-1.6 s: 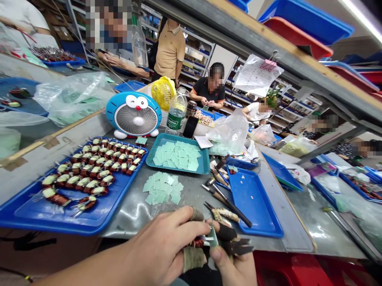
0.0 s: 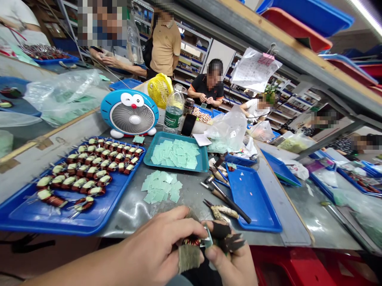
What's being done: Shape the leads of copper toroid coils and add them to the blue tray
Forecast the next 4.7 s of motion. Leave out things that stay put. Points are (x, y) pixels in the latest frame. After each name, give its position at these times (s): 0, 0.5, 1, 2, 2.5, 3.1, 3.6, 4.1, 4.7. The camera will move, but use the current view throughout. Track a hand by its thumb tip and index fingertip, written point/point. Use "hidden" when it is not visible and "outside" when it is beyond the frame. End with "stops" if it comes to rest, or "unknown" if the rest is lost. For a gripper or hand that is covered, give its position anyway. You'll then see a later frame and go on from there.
copper toroid coil: (191, 241) (191, 243) (189, 239) (197, 245) (199, 245) (197, 244) stops
small green insulating plate: (208, 238) (207, 240) (200, 235) (208, 237) (209, 240) (206, 237) (208, 233) (207, 233) (208, 239)
flat-nose pliers with taped handles: (232, 243) (228, 251) (212, 235) (221, 237) (222, 239) (219, 238) (221, 234) (220, 232) (223, 244)
left hand: (202, 252)/(208, 246) (195, 257)/(205, 245) (196, 227)/(194, 228) (198, 252)/(208, 237) (205, 259)/(209, 241) (200, 255)/(207, 247) (206, 253)/(208, 245) (200, 253)/(207, 244) (204, 260)/(209, 234)
right hand: (206, 251)/(204, 227) (204, 254)/(201, 232) (198, 249)/(193, 222) (206, 251)/(202, 229) (208, 253)/(204, 229) (205, 252)/(200, 233) (207, 246)/(201, 229) (206, 246)/(200, 229) (203, 252)/(205, 228)

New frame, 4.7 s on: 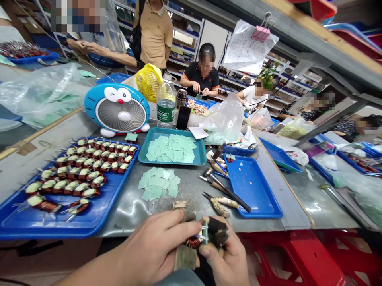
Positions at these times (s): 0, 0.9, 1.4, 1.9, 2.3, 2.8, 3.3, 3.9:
copper toroid coil: (192, 240) (191, 236) (189, 222) (176, 203) (177, 211) (175, 208) (183, 224) (187, 225)
small green insulating plate: (205, 234) (205, 238) (199, 230) (185, 197) (186, 204) (185, 202) (193, 230) (198, 234)
flat-nose pliers with taped handles: (220, 238) (219, 244) (214, 238) (203, 234) (197, 232) (194, 234) (208, 231) (209, 242)
left hand: (198, 259)/(203, 231) (199, 267)/(202, 239) (196, 228)/(198, 217) (172, 210)/(180, 194) (173, 215)/(181, 204) (170, 216)/(181, 203) (187, 224)/(191, 229) (193, 229)/(196, 233)
right hand: (200, 247)/(201, 223) (201, 254)/(200, 232) (199, 241)/(202, 218) unknown

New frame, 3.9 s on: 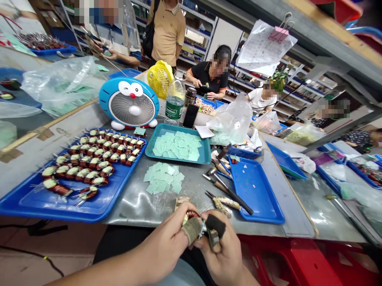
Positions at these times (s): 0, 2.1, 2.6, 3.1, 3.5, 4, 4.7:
copper toroid coil: (192, 218) (186, 199) (189, 207) (185, 203) (188, 214) (191, 214) (187, 211)
small green insulating plate: (202, 228) (194, 196) (197, 202) (196, 203) (197, 222) (200, 224) (195, 216)
flat-nose pliers with taped handles: (214, 237) hidden (201, 229) (208, 228) (216, 227) (215, 236) (211, 227)
left hand: (198, 223)/(200, 227) (188, 205)/(193, 188) (184, 211)/(199, 194) (191, 206)/(193, 197) (195, 214)/(195, 217) (196, 216)/(198, 219) (191, 203)/(194, 214)

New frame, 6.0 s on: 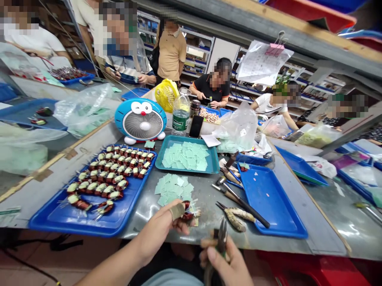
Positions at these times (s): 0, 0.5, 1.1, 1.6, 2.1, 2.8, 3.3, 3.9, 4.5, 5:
copper toroid coil: (187, 212) (186, 201) (189, 211) (192, 215) (193, 220) (191, 210) (192, 208) (190, 207) (188, 207) (192, 214)
small green insulating plate: (196, 213) (188, 194) (198, 210) hidden hidden hidden hidden hidden (196, 206) hidden
flat-nose pliers with taped handles: (220, 245) (211, 240) (210, 223) (206, 226) (207, 233) (203, 225) (204, 224) (204, 219) (212, 228) (208, 227)
left hand: (187, 205)/(189, 219) (183, 197)/(190, 202) (190, 212)/(193, 208) (197, 221)/(198, 222) (196, 222)/(199, 227) (194, 212)/(195, 214) (194, 211)/(194, 215) (193, 207)/(195, 209) (196, 217)/(190, 199) (196, 219)/(195, 207)
right hand: (207, 249)/(208, 236) (205, 257)/(199, 242) (204, 236)/(202, 232) (199, 245)/(196, 234) (201, 264)/(200, 249) (196, 246)/(193, 233) (198, 242)/(196, 230) (205, 229)/(203, 219) (202, 245)/(201, 231) (200, 242)/(202, 240)

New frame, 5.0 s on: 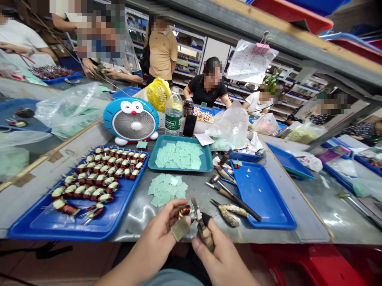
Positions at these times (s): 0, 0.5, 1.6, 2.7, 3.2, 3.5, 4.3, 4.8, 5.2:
copper toroid coil: (184, 212) (187, 215) (184, 213) (182, 207) (169, 192) (164, 188) (199, 220) (196, 212) (189, 204)
small green insulating plate: hidden hidden hidden hidden hidden hidden (201, 212) (195, 204) (190, 196)
flat-nose pliers with taped handles: (201, 224) (201, 226) (198, 228) (198, 224) (220, 220) (220, 218) (222, 213) (217, 212) (210, 216)
left hand: (189, 217)/(188, 205) (191, 219)/(190, 227) (190, 215)/(185, 227) (185, 211)/(183, 220) (170, 186)/(175, 193) (166, 182)/(175, 190) (201, 220)/(206, 218) (193, 210)/(197, 212) (187, 199)/(189, 202)
right hand: (193, 240)/(196, 237) (194, 247)/(192, 238) (194, 253)/(189, 238) (198, 245)/(194, 237) (209, 230)/(213, 230) unknown

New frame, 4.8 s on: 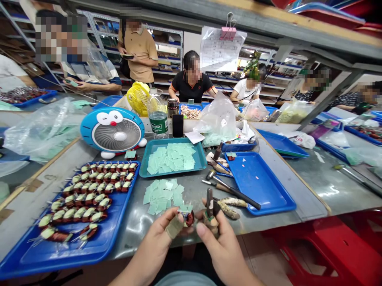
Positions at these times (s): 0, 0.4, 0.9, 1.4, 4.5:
copper toroid coil: (187, 218) (180, 211) (180, 209) (172, 202) (162, 202)
small green insulating plate: (186, 209) (179, 202) (181, 203) (176, 197) (163, 193)
flat-nose pliers with taped handles: (210, 212) (209, 214) (201, 210) (203, 215) (203, 215)
left hand: (183, 216)/(190, 216) (175, 206)/(180, 208) (177, 209)/(181, 200) (169, 200)/(174, 196) (157, 195)/(160, 192)
right hand: (200, 225)/(199, 208) (208, 222)/(212, 221) (204, 218)/(205, 214) (228, 209)/(227, 208) (187, 240)/(187, 250)

